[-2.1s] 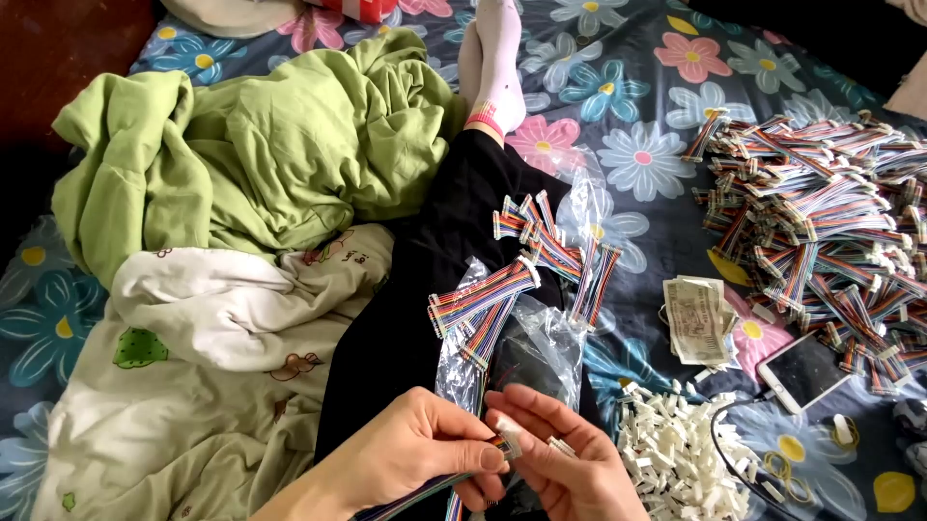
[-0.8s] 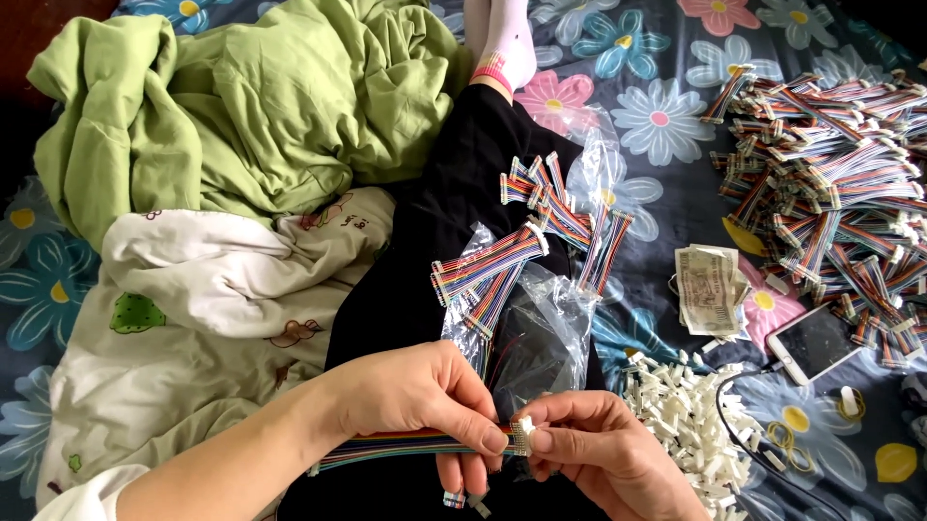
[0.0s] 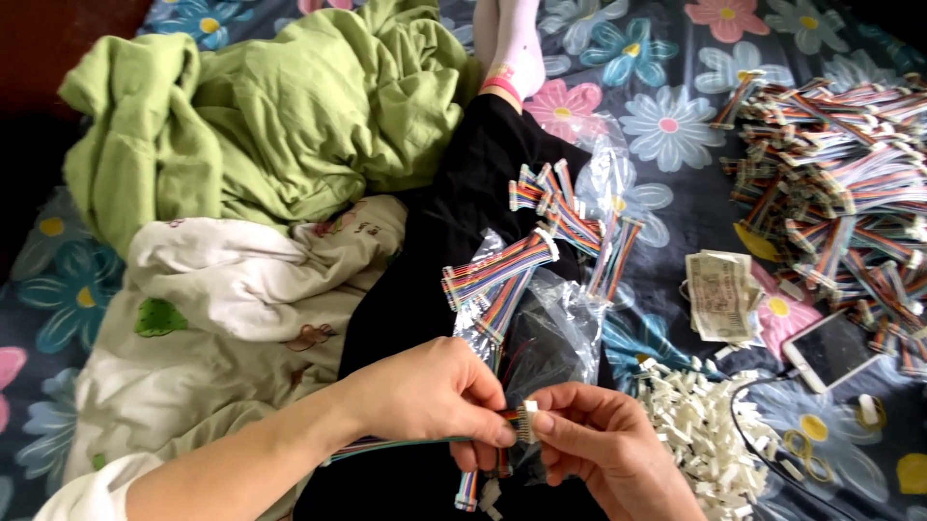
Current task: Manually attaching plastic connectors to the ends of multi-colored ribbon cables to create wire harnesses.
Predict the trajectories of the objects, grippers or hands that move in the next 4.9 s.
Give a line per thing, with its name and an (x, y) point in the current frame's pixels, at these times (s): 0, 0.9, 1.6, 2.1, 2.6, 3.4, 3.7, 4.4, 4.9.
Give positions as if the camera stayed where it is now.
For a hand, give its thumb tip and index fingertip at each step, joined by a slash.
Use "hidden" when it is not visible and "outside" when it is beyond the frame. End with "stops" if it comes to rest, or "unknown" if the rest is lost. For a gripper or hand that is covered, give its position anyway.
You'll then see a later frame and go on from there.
rainbow ribbon cable: (413, 441) (508, 419) (484, 446) (515, 435) (502, 411) (519, 399) (523, 397) (425, 297) (486, 302)
white plastic connector: (530, 415) (539, 418) (544, 435) (542, 428) (547, 411) (568, 401) (559, 397) (555, 274) (547, 275)
rainbow ribbon cable: hidden hidden hidden hidden hidden hidden hidden (498, 425) (525, 410)
left hand: (513, 442)/(497, 457) (515, 433)/(485, 456) (514, 413)/(486, 441) (517, 423)/(481, 446) (515, 420)/(476, 416) (515, 396)/(489, 395) (526, 390)/(494, 396) (536, 281)/(518, 282) (504, 391)/(468, 398)
right hand: (533, 417)/(525, 414) (528, 415)/(524, 411) (533, 419)/(525, 416) (529, 422)/(528, 419) (533, 411)/(528, 399) (556, 398)/(550, 394) (550, 396)/(543, 391) (528, 413)/(520, 409) unknown

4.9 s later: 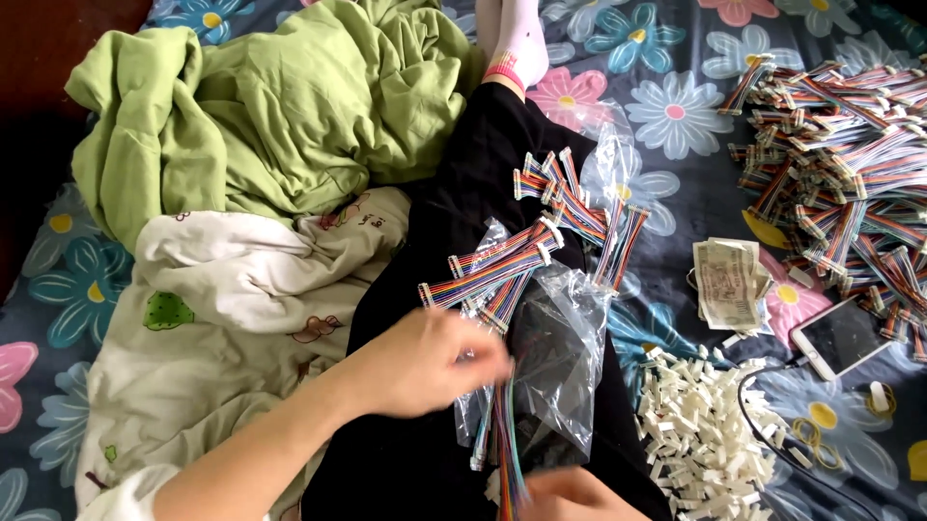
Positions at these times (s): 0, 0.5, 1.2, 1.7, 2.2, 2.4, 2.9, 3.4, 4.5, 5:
rainbow ribbon cable: (532, 387) (565, 368) (517, 374) (526, 456) (529, 464) (518, 460) (513, 464) (520, 468) (547, 377) (490, 451)
left hand: (511, 368)/(476, 375) (574, 458)/(600, 429) (522, 328)/(544, 340) (593, 417)/(578, 438) (587, 423)/(584, 439) (585, 411)/(568, 442) (583, 402)/(567, 438) (588, 415)/(568, 450) (560, 382)/(565, 395) (569, 392)/(573, 411)

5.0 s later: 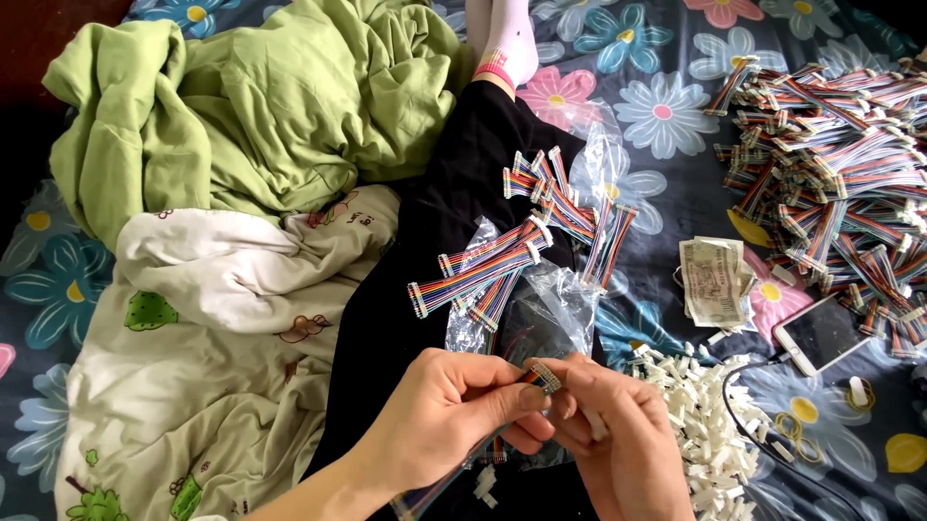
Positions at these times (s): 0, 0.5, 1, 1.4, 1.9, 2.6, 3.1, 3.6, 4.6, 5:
rainbow ribbon cable: (466, 457) (436, 447) (436, 476) (420, 465) (421, 456) (415, 455) (406, 474) (406, 468) (486, 441) (470, 418)
white plastic connector: (597, 426) (529, 387) (520, 431) (530, 437) (531, 433) (524, 429) (519, 431) (513, 429) (512, 433) (519, 415)
left hand: (543, 398)/(548, 416) (509, 406)/(520, 420) (513, 457)/(513, 472) (508, 469)/(498, 481) (514, 455)/(494, 470) (509, 454)/(487, 467) (508, 467)/(475, 476) (500, 467)/(474, 475) (490, 434)/(456, 460) (494, 427)/(460, 437)
right hand: (579, 373)/(535, 359) (541, 393)/(521, 357) (517, 429)/(495, 423) (533, 450)/(522, 437) (534, 442)/(522, 429) (523, 437)/(515, 427) (519, 440)/(514, 430) (509, 438)/(504, 437) (509, 442)/(506, 431) (517, 428)/(512, 417)

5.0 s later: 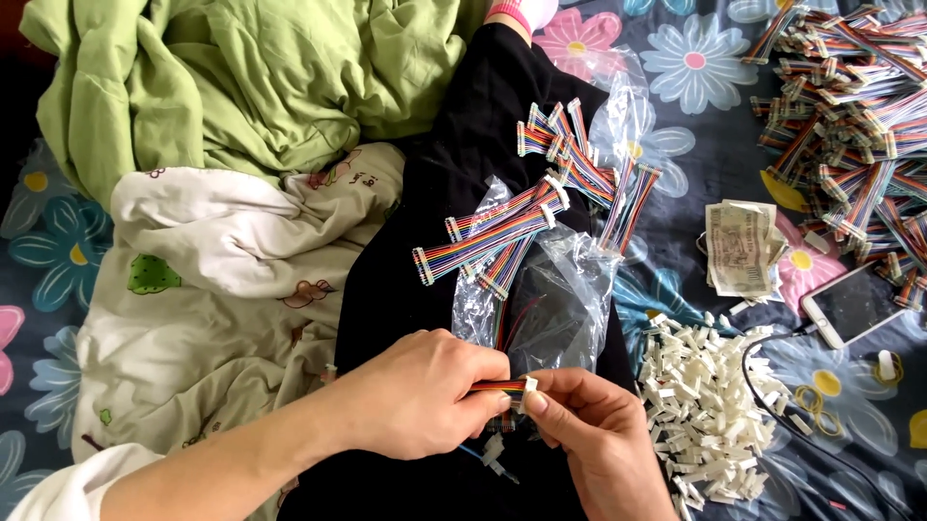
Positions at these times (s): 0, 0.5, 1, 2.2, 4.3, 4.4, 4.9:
rainbow ribbon cable: (478, 388) (372, 363) (399, 358) (410, 360) (486, 241) stops
white plastic connector: (530, 386) (540, 376) (548, 374) (541, 372) (551, 207) stops
rainbow ribbon cable: hidden hidden hidden hidden (555, 378) (538, 361) (547, 324)
left hand: (503, 399)/(468, 409) (518, 403)/(516, 376) (519, 390)/(519, 378) (518, 383)/(511, 390) (518, 388)/(519, 391) (529, 408)/(562, 399) (570, 376)/(590, 361)
right hand: (527, 398)/(522, 387) (542, 377)/(535, 374) (552, 369)/(545, 365) (545, 376)/(536, 369) (568, 466)/(564, 471) (559, 440)/(551, 447) (544, 406)/(554, 432)

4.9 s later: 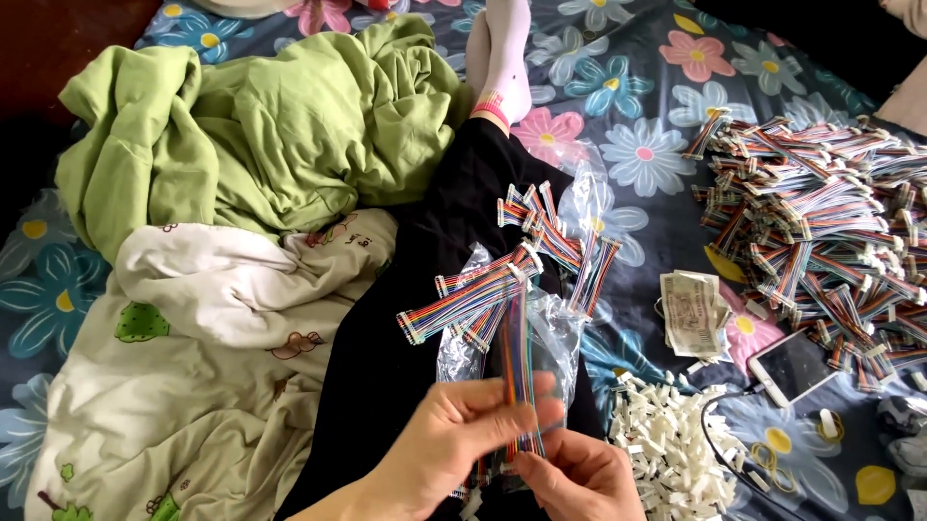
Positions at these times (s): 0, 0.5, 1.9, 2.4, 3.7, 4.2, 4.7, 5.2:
rainbow ribbon cable: (519, 376) (494, 402) (479, 459) (522, 392) (452, 470) (452, 472) (429, 465) (428, 457)
left hand: (537, 419)/(554, 407) (505, 333)/(524, 323) (549, 422)/(549, 437) (532, 413)/(541, 418) (504, 468)/(508, 480) (510, 474)/(512, 486) (507, 490)/(493, 503) (505, 481)/(486, 491)
right hand: (516, 456)/(525, 480) (505, 492)/(492, 493) (547, 390)/(534, 406) (560, 401)/(542, 394) (505, 490)/(486, 443) (513, 482)/(498, 454) (525, 482)/(509, 467) (526, 472)/(510, 453)

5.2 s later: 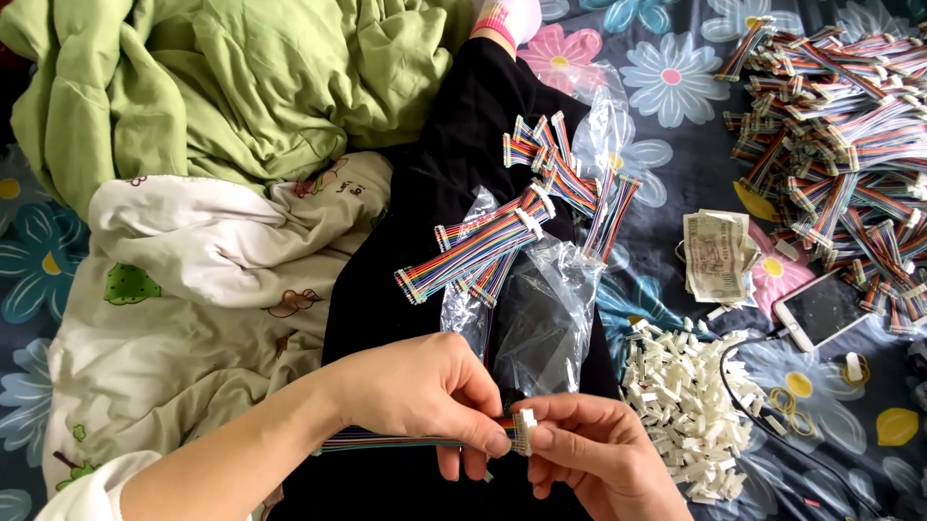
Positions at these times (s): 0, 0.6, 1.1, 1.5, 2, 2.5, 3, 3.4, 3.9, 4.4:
rainbow ribbon cable: (413, 439) (403, 442) (490, 422) (492, 422) (421, 395) (453, 283) (461, 251) stops
white plastic connector: (527, 427) (517, 421) (513, 422) (514, 420) (520, 398) (554, 283) (528, 220) stops
rainbow ribbon cable: hidden hidden hidden hidden hidden (479, 404) (497, 370) (510, 392) (529, 431) (463, 401)
handful of white plastic connectors: hidden hidden hidden hidden hidden hidden (663, 390) (711, 420) hidden hidden
left hand: (506, 449)/(486, 459) (502, 444)/(474, 457) (494, 436)/(470, 456) (497, 432)/(463, 446) (498, 410)/(469, 413) (537, 287)/(512, 294) (483, 419)/(476, 437) (508, 437)/(507, 433) (507, 502)/(506, 485) (484, 419)/(463, 442)
right hand: (530, 433)/(513, 412) (514, 432)/(513, 421) (510, 430)/(508, 423) (508, 429)/(508, 424) (513, 408)/(510, 403) (633, 360)/(627, 344) (640, 402)/(648, 385) (697, 392)/(691, 395) (529, 474)/(542, 520) (476, 507)/(440, 500)

